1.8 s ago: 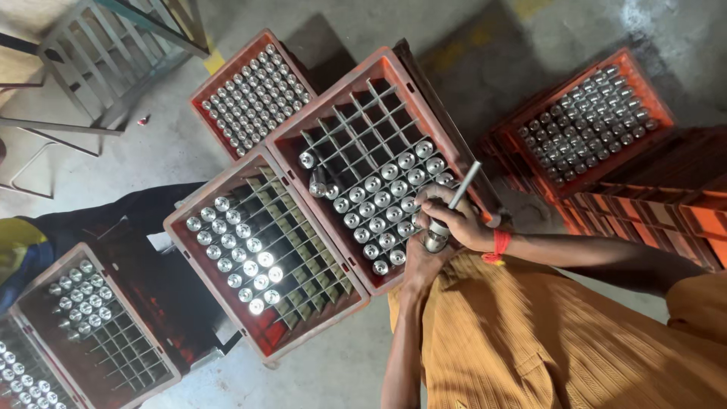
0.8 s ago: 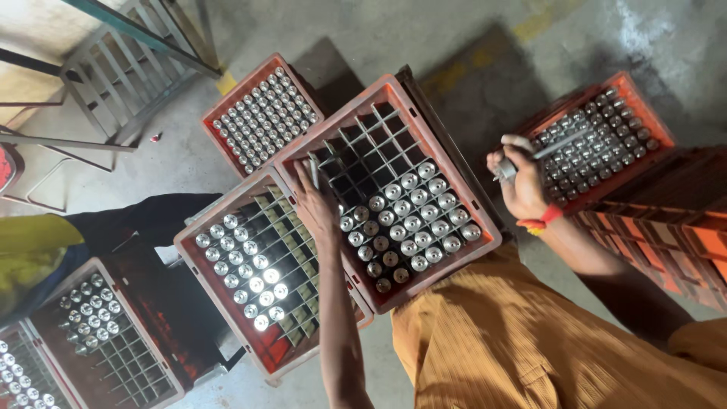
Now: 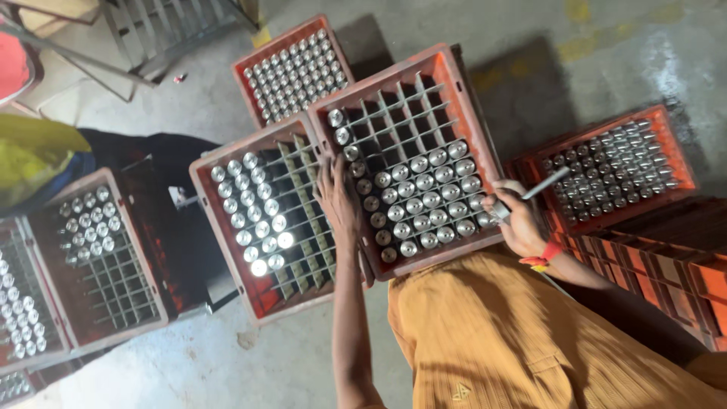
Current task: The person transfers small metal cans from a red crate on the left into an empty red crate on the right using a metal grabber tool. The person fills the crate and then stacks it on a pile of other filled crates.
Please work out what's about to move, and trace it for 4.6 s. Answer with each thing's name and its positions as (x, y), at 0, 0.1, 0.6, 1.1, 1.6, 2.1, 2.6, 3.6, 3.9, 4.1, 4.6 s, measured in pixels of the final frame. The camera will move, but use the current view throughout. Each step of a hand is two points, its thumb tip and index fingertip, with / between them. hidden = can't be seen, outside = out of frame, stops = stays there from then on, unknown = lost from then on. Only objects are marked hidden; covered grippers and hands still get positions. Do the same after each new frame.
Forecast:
metal rod tool with cylindrical head: (525, 195) (535, 202) (517, 206) (473, 202) (486, 195) (522, 198) (517, 198) (477, 195) (515, 172) (514, 190) (502, 202)
small silver can: (285, 240) (285, 240) (280, 248) (436, 236) (437, 230) (375, 165) stops
small silver can: (276, 262) (276, 262) (276, 262) (276, 262) (276, 262) (276, 262) (274, 268) (442, 229) (394, 161) stops
left hand: (344, 182)/(337, 158) (336, 213)/(321, 196) (292, 250)/(270, 247) (444, 241)/(437, 231) (450, 238)/(440, 224) (348, 203)/(345, 185) (285, 265)/(265, 260) (460, 245)/(449, 229) (385, 184)/(393, 151) (375, 200)/(375, 182) (268, 265)/(248, 268)
right hand: (499, 190)/(497, 186) (509, 198)/(506, 194) (492, 204)/(489, 201) (447, 203)/(444, 196) (462, 190)/(460, 185) (496, 193)/(494, 188) (491, 199)/(488, 194) (452, 195)/(449, 190) (488, 166)/(487, 160) (487, 187)/(486, 182) (477, 204)/(475, 198)

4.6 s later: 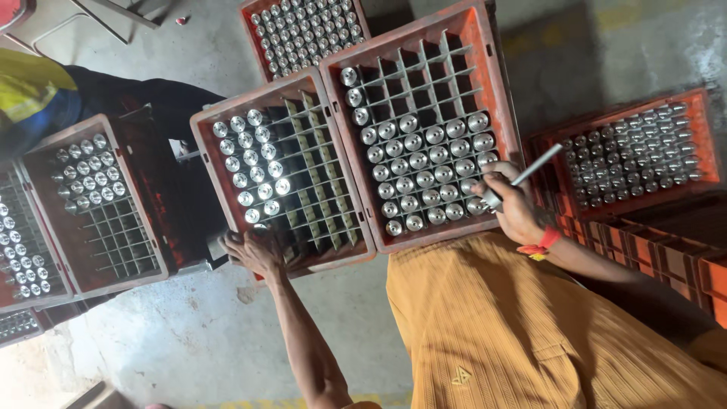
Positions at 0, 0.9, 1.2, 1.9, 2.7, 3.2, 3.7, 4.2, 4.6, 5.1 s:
metal rod tool with cylindrical head: (518, 181) (479, 194) (534, 145) (547, 171) (474, 174) (494, 164) (536, 159) (542, 166) (523, 185) (485, 185)
small silver can: (260, 232) (455, 219) (432, 167) (429, 116) stops
small silver can: (271, 207) (271, 207) (271, 207) (272, 207) (424, 206) (453, 202) (451, 109) stops
small silver can: (252, 215) (252, 215) (252, 215) (252, 215) (252, 215) (252, 215) (252, 215) (251, 214) (269, 226) (456, 213)
left hand: (270, 226)/(249, 227) (468, 231)/(458, 223) (445, 176)/(426, 163) (289, 201)/(255, 201) (438, 206)/(429, 201) (470, 212)/(456, 195) (416, 157)/(425, 129) (257, 199)/(242, 203) (286, 208)/(276, 209) (466, 227)/(459, 214)
right hand: (491, 181)/(490, 174) (448, 193)/(442, 187) (506, 135)/(505, 131) (518, 166)/(517, 162) (446, 176)/(442, 168) (468, 163)/(464, 157) (509, 151)/(508, 144) (513, 160)/(511, 154) (497, 181)/(494, 174) (455, 181)/(452, 176)

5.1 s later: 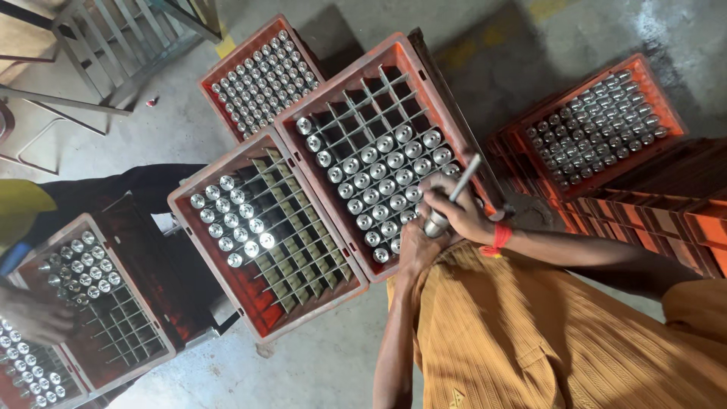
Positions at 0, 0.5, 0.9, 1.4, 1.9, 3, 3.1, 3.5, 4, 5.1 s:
metal rod tool with cylindrical head: (454, 194) (518, 128) (524, 160) (504, 177) (452, 184) (501, 164) (516, 166) (497, 183) (442, 185) (498, 169)
small silver can: (434, 227) (427, 142) (422, 121) stops
small silver can: (267, 240) (267, 240) (267, 240) (264, 242) (395, 224) (342, 150) stops
small silver can: (251, 249) (251, 249) (251, 249) (251, 249) (251, 249) (251, 249) (251, 249) (243, 258) (414, 229) (360, 139)
left hand: (450, 237)/(441, 225) (423, 166)/(411, 133) (381, 194)/(377, 186) (276, 234)/(256, 239) (412, 219)/(404, 211) (322, 192)/(313, 178) (285, 224)/(271, 212) (257, 253)/(238, 257) (424, 230)/(416, 216) (320, 202)/(310, 189)
right hand: (426, 197)/(422, 193) (491, 124)/(489, 118) (496, 159)/(495, 151) (478, 178)/(475, 172) (426, 188)/(420, 181) (475, 163)/(473, 157) (487, 167)/(483, 162) (471, 183)/(468, 178) (416, 190)/(412, 183) (473, 172)/(470, 167)

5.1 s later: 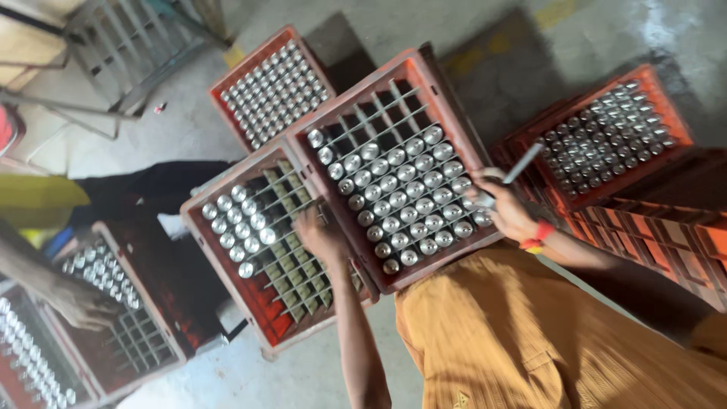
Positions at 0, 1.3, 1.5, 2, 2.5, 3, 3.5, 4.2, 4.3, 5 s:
metal rod tool with cylindrical head: (507, 180) (463, 220) (470, 204) (545, 194) (527, 214) (532, 206) (496, 195) (544, 152) (543, 167) (523, 180)
small silver can: (245, 269) (442, 251) (450, 248) (393, 139) stops
small silver can: (267, 235) (267, 235) (267, 235) (267, 235) (272, 242) (300, 260) (481, 235) (404, 131) stops
left hand: (328, 210)/(319, 198) (465, 260)/(451, 249) (475, 259)/(461, 238) (389, 174)/(396, 134) (292, 245)/(267, 243) (324, 255)/(312, 247) (489, 239)/(472, 222) (391, 140)/(392, 108) (396, 142)/(398, 113) (265, 228)/(244, 234)
right hand: (481, 182)/(478, 177) (432, 225)/(427, 221) (446, 211)/(439, 206) (515, 190)/(513, 184) (501, 213)/(496, 208) (505, 208)/(502, 202) (467, 201)/(462, 197) (517, 147)/(515, 141) (517, 163)/(515, 156) (498, 177)/(495, 174)

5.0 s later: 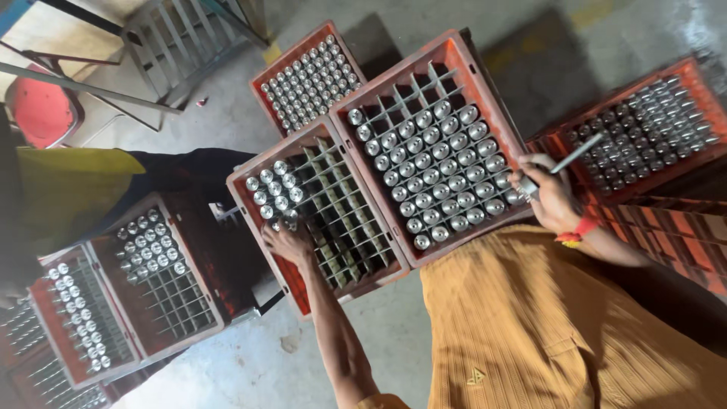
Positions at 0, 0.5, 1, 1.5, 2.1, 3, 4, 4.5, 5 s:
metal rod tool with cylindrical head: (554, 169) (498, 179) (492, 186) (521, 136) (576, 143) (498, 169) (542, 103) (550, 148) (516, 164)
small silver can: (289, 220) (412, 212) (474, 216) (470, 177) (461, 98) stops
small silver can: (277, 225) (277, 225) (277, 225) (277, 225) (277, 225) (397, 210) (407, 158) (382, 125) (382, 125)
left hand: (299, 210)/(279, 214) (433, 202)/(422, 212) (489, 223)/(470, 212) (483, 189)/(460, 176) (360, 184)/(349, 183) (418, 205)/(417, 206) (417, 162)/(393, 151) (354, 185)/(341, 175) (309, 201)/(285, 201)
right hand: (529, 166)/(526, 163) (470, 183)/(465, 179) (461, 190)/(456, 188) (495, 133)/(494, 127) (544, 140)/(542, 134) (472, 173)/(467, 169) (513, 101)/(511, 94) (556, 116)/(543, 123) (496, 163)/(488, 181)

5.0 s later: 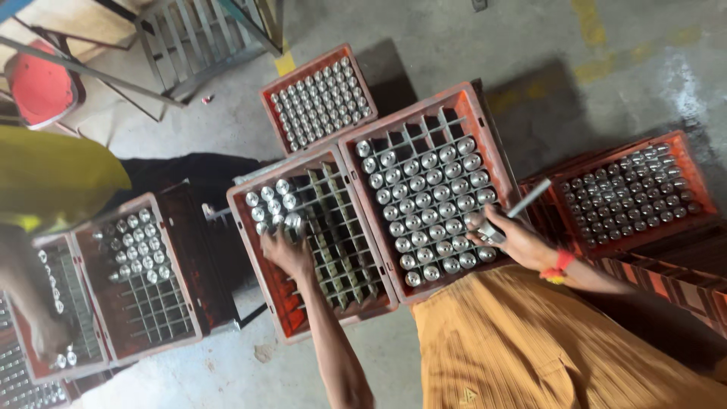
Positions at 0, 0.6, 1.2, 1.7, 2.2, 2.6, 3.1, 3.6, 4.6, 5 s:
metal rod tool with cylindrical head: (511, 212) (475, 209) (490, 219) (529, 172) (551, 196) (534, 208) (482, 209) (493, 201) (511, 211) (530, 223)
small silver can: (294, 223) (451, 249) (463, 247) (403, 182) (405, 153) stops
small silver can: (280, 223) (280, 223) (280, 223) (280, 223) (280, 223) (274, 229) (439, 244) (450, 240) (422, 146) (422, 146)
small silver can: (264, 229) (264, 229) (264, 229) (264, 229) (264, 229) (264, 229) (264, 229) (264, 229) (264, 232) (270, 272)
left hand: (305, 220)/(281, 217) (457, 252)/(449, 239) (469, 256)/(461, 241) (412, 190)/(392, 172) (329, 206)/(318, 195) (286, 227)/(270, 236) (450, 253)/(443, 239) (469, 254)/(458, 240) (275, 218)/(252, 223) (264, 280)/(258, 269)
right hand: (492, 209)/(482, 224) (456, 204)/(444, 220) (470, 211)/(461, 229) (511, 160)/(494, 177) (565, 170)/(544, 178) (518, 199)/(504, 211) (458, 206)/(451, 224) (477, 190)/(464, 210) (493, 205)/(483, 218) (509, 216)/(500, 228)

